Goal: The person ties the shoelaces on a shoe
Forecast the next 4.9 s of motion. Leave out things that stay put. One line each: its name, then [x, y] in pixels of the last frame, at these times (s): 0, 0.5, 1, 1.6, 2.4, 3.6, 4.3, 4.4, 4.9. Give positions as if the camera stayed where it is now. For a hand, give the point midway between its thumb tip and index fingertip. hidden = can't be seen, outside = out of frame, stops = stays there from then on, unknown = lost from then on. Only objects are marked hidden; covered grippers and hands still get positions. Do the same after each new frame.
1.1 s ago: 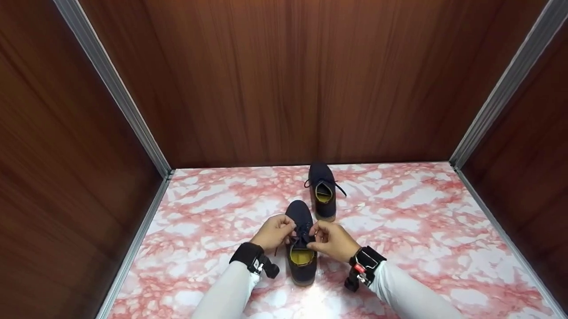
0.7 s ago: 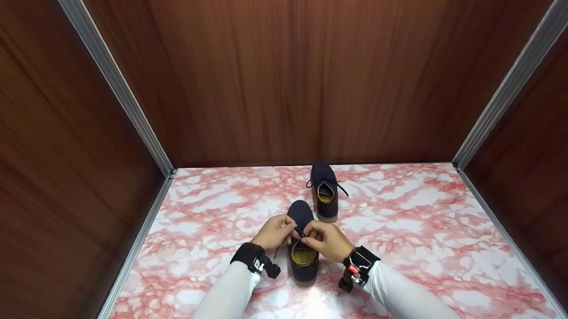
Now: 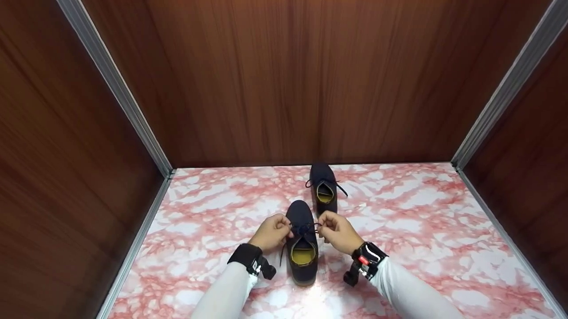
left hand: [295, 225] [280, 228] [287, 226] [293, 228] [294, 226] [277, 233] [278, 239] stops
right hand: [324, 227] [338, 225] [332, 227] [326, 240] [332, 240] [346, 229] [346, 235] stops

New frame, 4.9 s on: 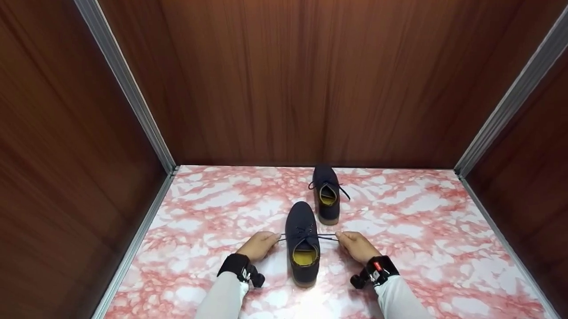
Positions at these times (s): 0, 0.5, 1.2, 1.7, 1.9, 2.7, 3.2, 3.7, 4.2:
navy lace-up shoe with yellow lining: [303, 245] [302, 244] [303, 244] [303, 244] [303, 244] [303, 245] [298, 228] [292, 201] [290, 197]
left hand: [282, 239] [284, 237] [285, 234] [286, 234] [288, 236] [296, 245] [292, 231] [285, 204] [284, 203]
right hand: [345, 238] [342, 236] [350, 232] [350, 235] [340, 239] [317, 247] [314, 229] [309, 201] [306, 200]

